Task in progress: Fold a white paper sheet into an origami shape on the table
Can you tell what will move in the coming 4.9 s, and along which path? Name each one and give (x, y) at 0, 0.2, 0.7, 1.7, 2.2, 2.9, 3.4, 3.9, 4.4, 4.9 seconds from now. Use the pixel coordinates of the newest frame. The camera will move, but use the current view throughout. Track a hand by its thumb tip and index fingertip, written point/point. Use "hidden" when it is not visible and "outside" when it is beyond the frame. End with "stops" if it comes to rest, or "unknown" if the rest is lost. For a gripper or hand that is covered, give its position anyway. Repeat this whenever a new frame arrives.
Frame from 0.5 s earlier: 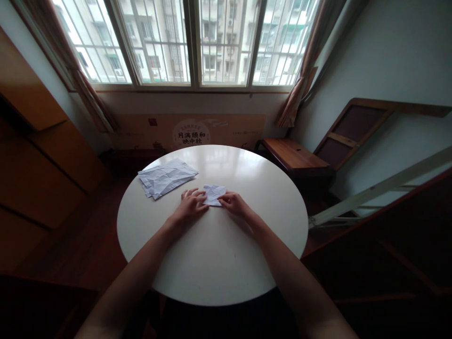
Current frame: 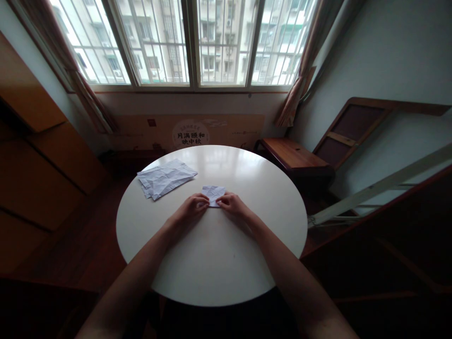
right hand: (218, 203)/(215, 203) (218, 203)/(215, 202) (218, 209)/(214, 203) (217, 203)/(215, 203) (217, 204)/(215, 204) (222, 205)/(218, 202) (221, 206)/(217, 203) (221, 198)/(222, 201) (222, 197)/(222, 194) (217, 203)/(218, 202)

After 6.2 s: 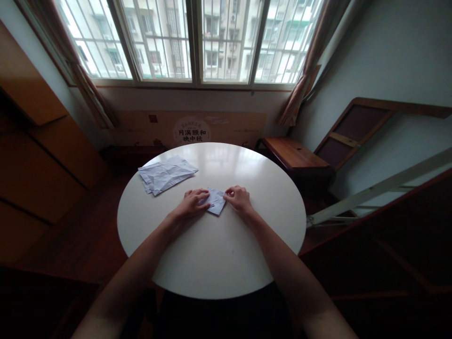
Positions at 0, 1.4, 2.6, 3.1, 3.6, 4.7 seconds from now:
left hand: (210, 205)/(212, 195) (212, 205)/(212, 195) (212, 205)/(214, 196) (212, 205)/(214, 194) (214, 210)/(216, 204) (213, 211)/(212, 207)
right hand: (224, 196)/(225, 194) (219, 202)/(214, 198) stops

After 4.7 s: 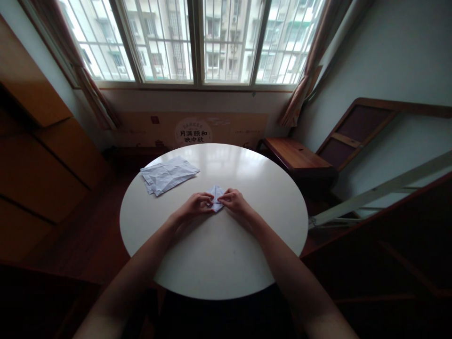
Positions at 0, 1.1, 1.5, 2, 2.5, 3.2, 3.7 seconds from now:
small folded white paper: (216, 200) (215, 196) (215, 195) (214, 191) (214, 191) (212, 191) (215, 194)
left hand: (214, 212)/(213, 207) (213, 203)/(213, 202) (211, 201)/(214, 202) (208, 203)/(216, 198) (208, 201)/(211, 202) (206, 198)/(211, 187) (211, 206)/(215, 201)

